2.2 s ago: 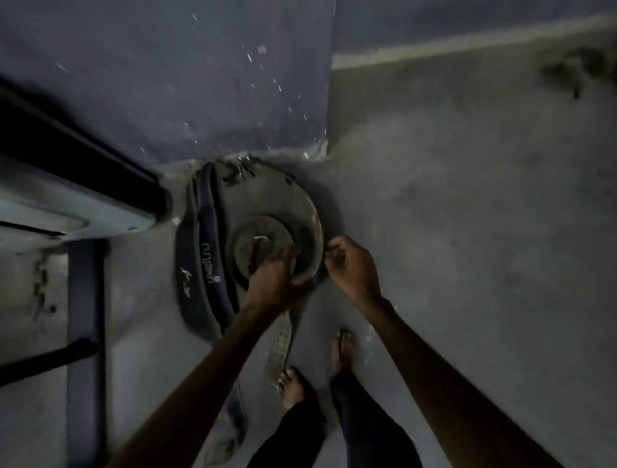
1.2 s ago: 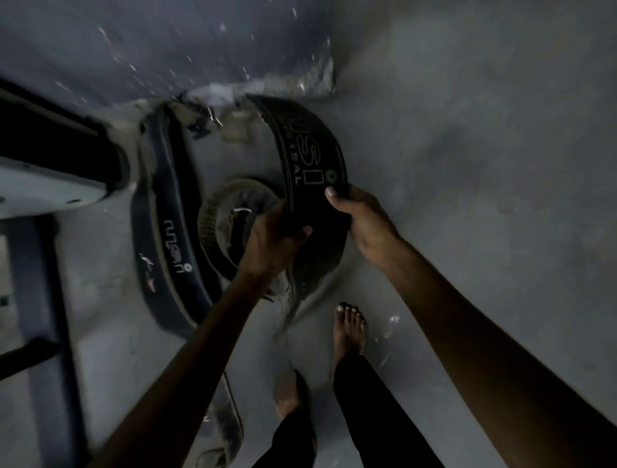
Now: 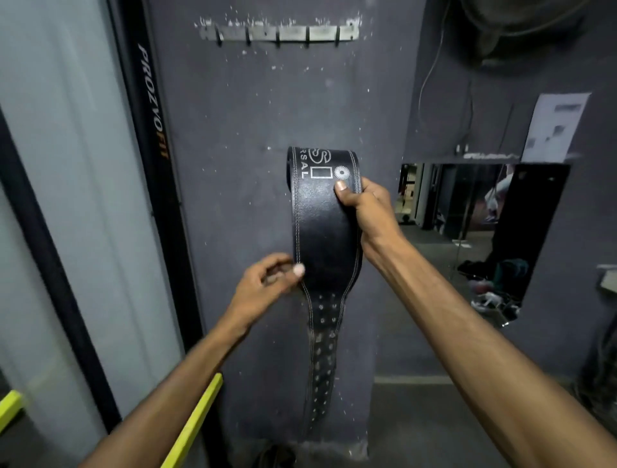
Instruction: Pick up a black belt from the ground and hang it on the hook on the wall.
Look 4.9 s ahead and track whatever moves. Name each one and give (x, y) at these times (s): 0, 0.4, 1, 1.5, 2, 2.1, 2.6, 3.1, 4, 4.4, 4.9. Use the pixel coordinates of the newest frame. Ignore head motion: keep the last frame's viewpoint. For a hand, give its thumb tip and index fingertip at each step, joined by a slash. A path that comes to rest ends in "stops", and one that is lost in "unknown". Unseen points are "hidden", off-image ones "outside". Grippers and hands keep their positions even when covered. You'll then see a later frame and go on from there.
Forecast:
black leather belt with white USI logo: (324, 207) (321, 182) (314, 186) (316, 209) (303, 246) (300, 260) (329, 306) (315, 326) (337, 328) (356, 316) (335, 282)
left hand: (300, 271)/(298, 268) (314, 124)/(315, 130) (313, 140)/(314, 138) (326, 96)/(325, 118) (339, 114)/(333, 127) (338, 83)/(331, 107) (345, 132)/(338, 128) (338, 84)/(338, 96) (361, 101)/(351, 124) (359, 119)/(339, 124) (339, 106)/(341, 104)
right hand: (334, 189)/(330, 182) (327, 182)/(329, 164) (355, 97)/(350, 116) (366, 136)/(350, 136) (352, 100)/(346, 104) (349, 112)/(343, 106) (352, 76)/(343, 104) (368, 99)/(368, 127) (375, 110)/(359, 120) (370, 129)/(360, 124) (353, 111)/(371, 89)

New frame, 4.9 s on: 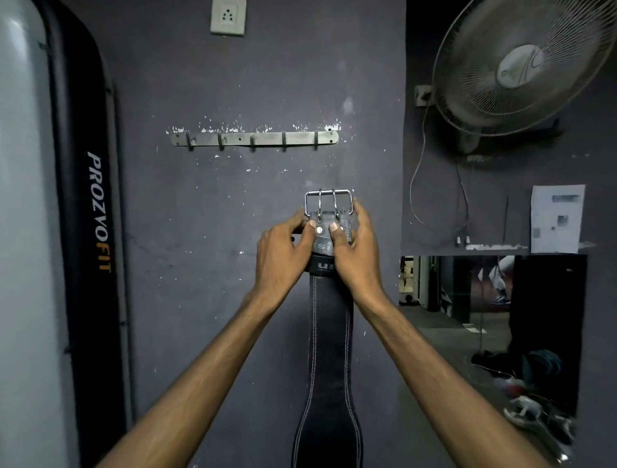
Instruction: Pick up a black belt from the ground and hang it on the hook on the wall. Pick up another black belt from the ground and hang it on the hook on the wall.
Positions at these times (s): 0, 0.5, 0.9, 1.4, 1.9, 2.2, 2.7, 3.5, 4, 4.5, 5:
black leather belt with white USI logo: (328, 425) (328, 298) (332, 284) (307, 307) hidden hidden hidden hidden hidden hidden hidden
left hand: (311, 219)/(315, 216) (319, 174)/(311, 174) (313, 163)/(304, 161) (306, 209)/(299, 186) (274, 369)/(275, 343) outside outside outside outside outside outside
right hand: (330, 224)/(352, 197) (324, 169)/(344, 150) (321, 159)/(327, 145) (324, 201)/(330, 186) (306, 358)/(304, 348) outside outside outside outside outside outside

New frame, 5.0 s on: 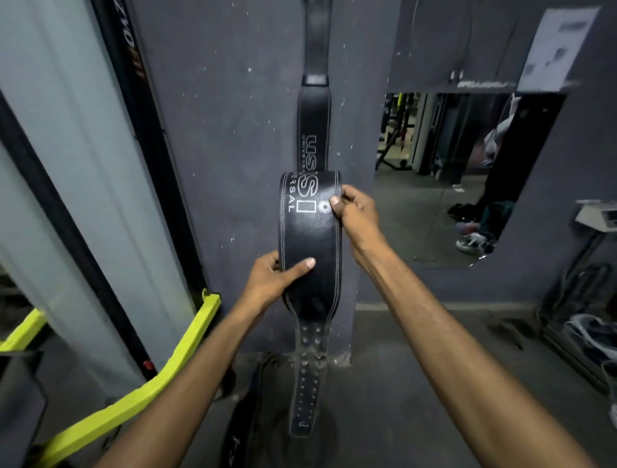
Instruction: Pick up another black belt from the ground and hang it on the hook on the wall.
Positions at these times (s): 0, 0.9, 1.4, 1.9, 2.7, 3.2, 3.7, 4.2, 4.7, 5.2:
black leather belt with white USI logo: (310, 222) (327, 130) (328, 141) (318, 173) (322, 219) (317, 224) (276, 260) (246, 305) (266, 362) (294, 350)
left hand: (311, 266)/(305, 258) (312, 18)/(322, 28) (298, 55)/(315, 48) outside (312, 110)/(307, 91) outside outside outside outside outside/(268, 7)
right hand: (330, 204)/(324, 206) (355, 193)/(363, 190) outside/(344, 32) (358, 43)/(347, 62) outside outside (282, 192)/(289, 155) outside outside outside

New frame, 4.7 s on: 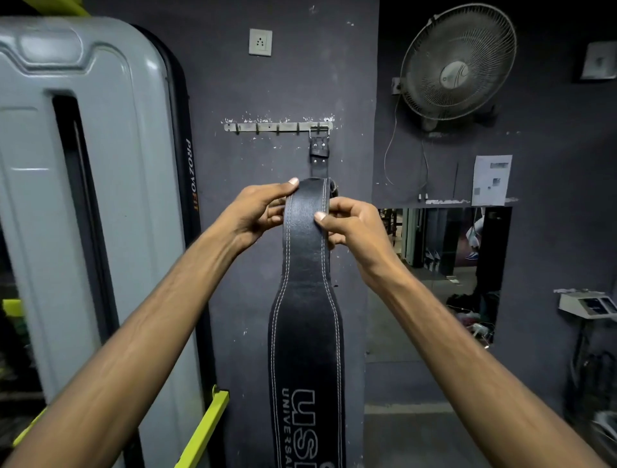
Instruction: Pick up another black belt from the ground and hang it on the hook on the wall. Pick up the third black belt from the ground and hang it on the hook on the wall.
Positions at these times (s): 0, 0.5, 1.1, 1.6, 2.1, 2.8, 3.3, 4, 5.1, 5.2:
black leather belt with white USI logo: (307, 400) (340, 370) (364, 310) (297, 267) (273, 232) (301, 221) (299, 222) (286, 144) stops
left hand: (300, 183)/(301, 192) (290, 176)/(308, 212) (311, 179)/(307, 198) (293, 192)/(281, 186) (284, 182)/(278, 178) (295, 128)/(289, 132) (292, 151)/(288, 144) (266, 263)/(266, 258) outside outside
right hand: (317, 216)/(314, 218) (328, 196)/(329, 205) (344, 216)/(345, 205) (304, 196)/(310, 190) (293, 189)/(300, 181) (303, 133)/(305, 125) (304, 152)/(306, 143) (283, 256)/(284, 252) outside outside

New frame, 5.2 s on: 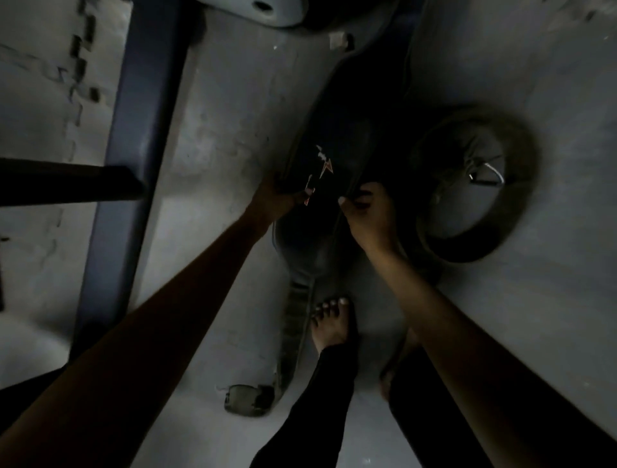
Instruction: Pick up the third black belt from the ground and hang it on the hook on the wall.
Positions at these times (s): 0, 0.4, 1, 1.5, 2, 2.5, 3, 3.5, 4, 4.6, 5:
wide black belt with red logo: (322, 176) (345, 164) hidden hidden hidden hidden hidden hidden hidden hidden hidden
left hand: (313, 196)/(291, 177) (323, 163)/(291, 166) unknown
right hand: (340, 200)/(350, 195) (367, 197)/(380, 181) unknown

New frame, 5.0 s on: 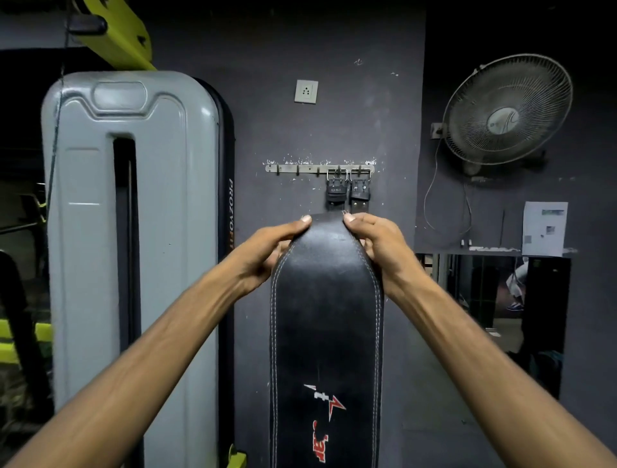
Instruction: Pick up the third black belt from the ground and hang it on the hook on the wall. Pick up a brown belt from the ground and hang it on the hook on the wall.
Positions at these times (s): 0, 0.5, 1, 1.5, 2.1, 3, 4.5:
wide black belt with red logo: (325, 391) (341, 396) (343, 377) (305, 322) (296, 283) (309, 285) hidden
left hand: (314, 225)/(320, 239) (337, 244)/(331, 241) (323, 224)/(327, 239) (308, 227)/(304, 225) (310, 192)/(303, 182) (315, 195)/(309, 182) outside
right hand: (342, 218)/(340, 225) (356, 217)/(355, 232) (339, 254)/(341, 269) (319, 225)/(322, 225) (318, 192)/(323, 182) (317, 196)/(320, 184) outside

